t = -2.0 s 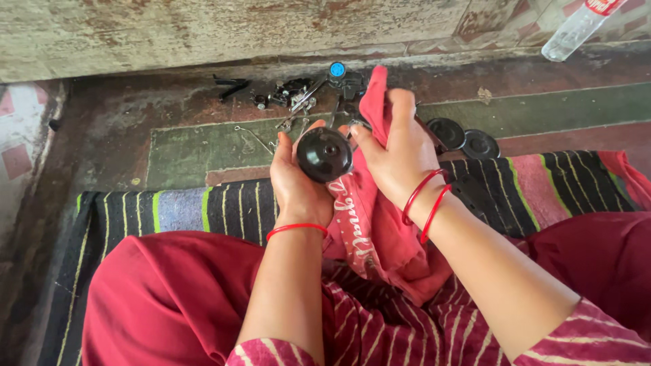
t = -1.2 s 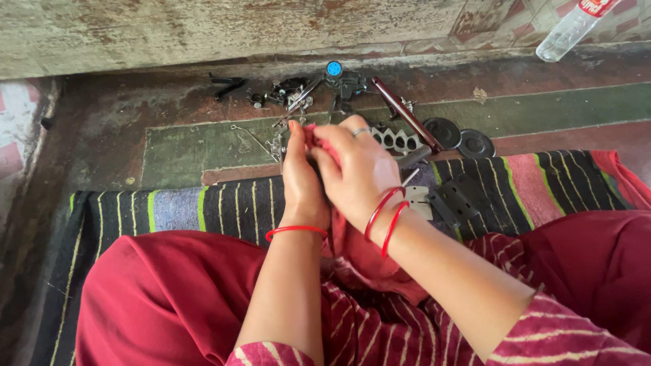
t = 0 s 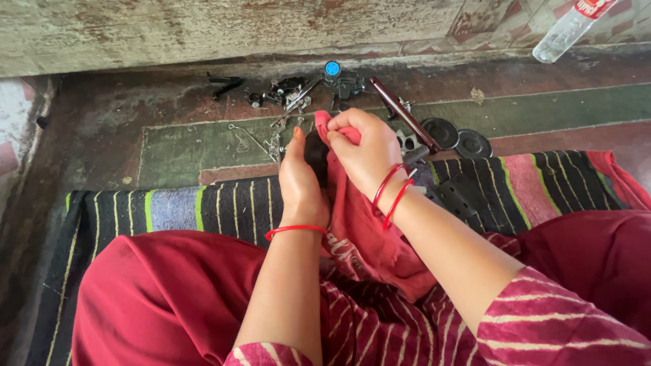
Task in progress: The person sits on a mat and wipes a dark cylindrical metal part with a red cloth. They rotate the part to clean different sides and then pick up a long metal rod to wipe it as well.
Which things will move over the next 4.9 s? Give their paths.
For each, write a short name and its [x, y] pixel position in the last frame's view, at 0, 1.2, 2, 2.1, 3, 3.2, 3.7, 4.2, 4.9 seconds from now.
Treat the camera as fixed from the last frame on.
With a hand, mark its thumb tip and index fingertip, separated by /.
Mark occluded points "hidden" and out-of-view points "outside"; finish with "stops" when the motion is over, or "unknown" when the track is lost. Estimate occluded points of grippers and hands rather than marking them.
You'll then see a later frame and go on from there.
black round metal part: [316, 156] [319, 158] [302, 154] [298, 152] [316, 172] [315, 176] [300, 156] [308, 163] [318, 173]
red cloth: [364, 229] [362, 229] [351, 263] [352, 265] [361, 243] [360, 246] [350, 265] [357, 261] [362, 242]
left hand: [298, 133]/[323, 129] [303, 135]/[320, 134] [279, 134]/[299, 128] [277, 139]/[294, 135] [296, 132]/[315, 136] [288, 128]/[307, 138] [270, 136]/[298, 132] [288, 135]/[312, 133] [292, 137]/[310, 137]
right hand: [333, 134]/[334, 128] [334, 131]/[333, 128] [324, 174]/[321, 172] [318, 172]/[317, 168] [325, 148]/[317, 146] [326, 155]/[315, 151] [322, 173]/[326, 165] [310, 154]/[307, 143] [325, 146]/[318, 143]

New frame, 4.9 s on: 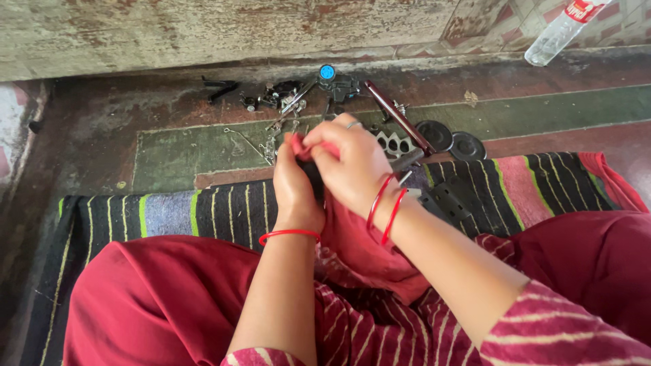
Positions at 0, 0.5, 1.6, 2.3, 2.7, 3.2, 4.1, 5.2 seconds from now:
black round metal part: [312, 175] [308, 165] [308, 163] [308, 167] [292, 157] [292, 157] [316, 169] [306, 164]
red cloth: [356, 244] [354, 244] [356, 238] [354, 249] [344, 264] [347, 265] [361, 233] [348, 265]
left hand: [286, 139]/[304, 139] [277, 135]/[307, 131] [289, 134]/[312, 130] [277, 134]/[310, 135] [262, 140]/[295, 135] [262, 144]/[296, 140] [287, 134]/[316, 139] [269, 137]/[305, 141]
right hand: [319, 149]/[311, 146] [328, 153]/[329, 146] [328, 148]/[321, 141] [331, 159]/[331, 152] [311, 170]/[313, 162] [317, 182]/[308, 177] [331, 141]/[325, 134] [310, 173]/[302, 163]

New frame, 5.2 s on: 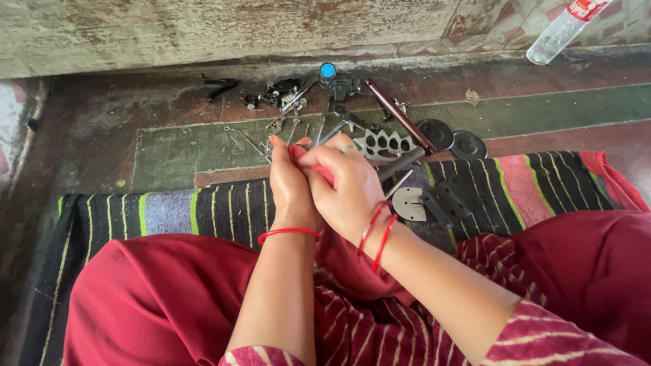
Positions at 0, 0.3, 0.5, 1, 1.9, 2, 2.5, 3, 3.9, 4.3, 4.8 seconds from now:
black round metal part: [307, 163] [304, 161] [313, 163] [314, 176] [289, 157] [290, 154] [303, 161] [306, 163] [303, 160] [304, 155] [312, 161]
red cloth: [349, 264] [354, 256] [360, 243] [360, 238] [344, 270] [345, 271] [351, 258] [354, 249] [347, 260] [348, 259] [353, 249]
left hand: [270, 135]/[306, 140] [269, 139]/[305, 134] [287, 135]/[318, 132] [280, 135]/[309, 143] [263, 141]/[294, 143] [265, 136]/[298, 143] [269, 142]/[305, 138] [278, 137]/[313, 138] [273, 141]/[309, 139] [276, 140]/[314, 136] [306, 136]/[328, 138]
right hand: [312, 172]/[304, 162] [334, 176]/[332, 168] [337, 151]/[334, 145] [321, 145]/[310, 142] [313, 176]/[310, 168] [312, 175]/[306, 166] [333, 178]/[329, 170] [336, 166]/[329, 158] [330, 178]/[323, 162] [327, 166]/[318, 158] [330, 150]/[322, 143]

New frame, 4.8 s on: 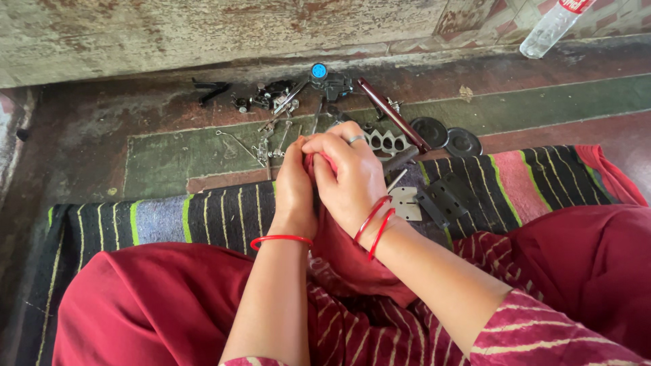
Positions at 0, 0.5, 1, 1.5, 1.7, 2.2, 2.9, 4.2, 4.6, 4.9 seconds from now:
black round metal part: [304, 165] [312, 170] [305, 173] [306, 177] [303, 149] [304, 155] [312, 163] [308, 170] [307, 163] [294, 159]
red cloth: [346, 254] [351, 235] [349, 237] [348, 246] [346, 257] [350, 249] [357, 234] [356, 235] [356, 230] [341, 267]
left hand: [297, 139]/[319, 140] [297, 139]/[317, 133] [295, 146]/[311, 139] [286, 137]/[311, 129] [283, 136]/[310, 127] [271, 130]/[305, 119] [283, 133]/[314, 128] [288, 135]/[311, 137] [276, 134]/[310, 129] [256, 137]/[295, 129]
right hand: [320, 153]/[311, 147] [330, 137]/[326, 131] [325, 139]/[319, 132] [317, 143]/[312, 137] [315, 166]/[304, 159] [336, 168]/[333, 162] [332, 143]/[326, 134] [324, 138]/[314, 138] [327, 137]/[319, 130] [314, 176]/[321, 169]

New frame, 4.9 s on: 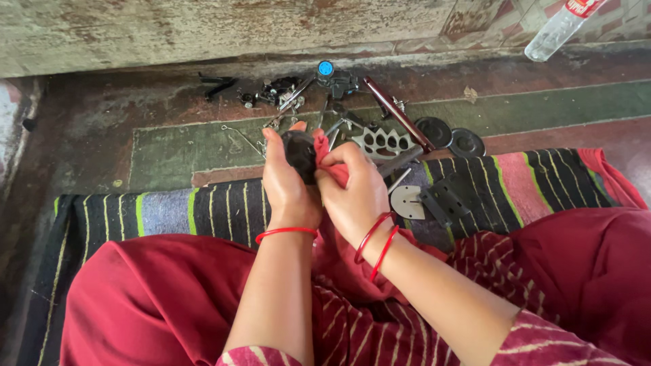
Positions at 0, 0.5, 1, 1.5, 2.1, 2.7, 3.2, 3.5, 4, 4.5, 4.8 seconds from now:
black round metal part: [300, 155] [293, 158] [304, 163] [315, 167] [308, 173] [304, 155] [318, 174] [316, 182] [349, 151] [355, 145] [355, 145]
red cloth: [346, 262] [347, 224] [346, 243] [360, 244] [357, 247] [353, 255] [360, 255] [360, 248] [361, 244] [356, 240] [357, 239]
left hand: [263, 132]/[301, 124] [261, 140]/[280, 142] [283, 126]/[315, 127] [294, 131]/[316, 127] [296, 136]/[320, 131] [288, 139]/[313, 133] [301, 136]/[319, 162] [291, 145]/[289, 164] [334, 141]/[329, 141] [310, 137]/[302, 132] [322, 134]/[299, 122]
right hand: [321, 172]/[328, 165] [352, 149]/[352, 145] [309, 148]/[304, 141] [321, 149]/[324, 141] [311, 152]/[312, 144] [323, 178]/[319, 169] [340, 178]/[339, 168] [364, 186]/[367, 175] [364, 183]/[374, 176] stops

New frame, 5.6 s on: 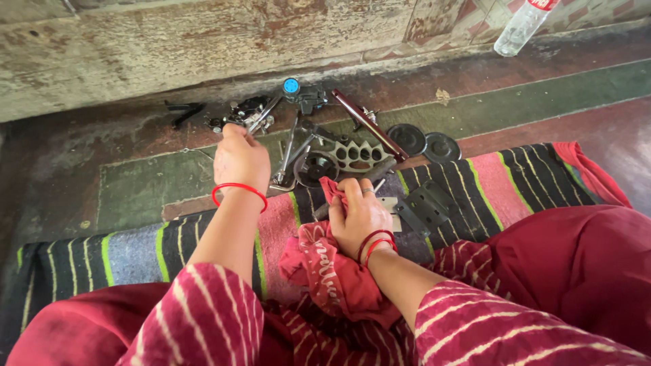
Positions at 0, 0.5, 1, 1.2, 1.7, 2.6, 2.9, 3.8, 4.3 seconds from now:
red cloth: [331, 264] [328, 264] [326, 264] [328, 264] [329, 264] [328, 264] [333, 268] [313, 298] [314, 268]
long silver metal rod: [290, 143] [290, 143] [290, 143] [290, 143] [294, 134] [254, 117] [191, 58] [300, 150] [286, 167]
left hand: [250, 141]/[242, 136] [280, 157]/[282, 145] [279, 164]/[269, 167] [286, 160]/[275, 162] [290, 149]/[275, 152] [257, 126]/[256, 141] [221, 106]/[239, 120] [222, 163]/[252, 165] [229, 164]/[278, 182]
right hand: [335, 200]/[343, 189] [335, 199]/[342, 189] [335, 200]/[342, 189] [335, 199]/[340, 188] [335, 199]/[341, 188] [335, 200]/[342, 188] [339, 202]/[345, 191] [254, 197]/[246, 189] [277, 154]/[278, 147]

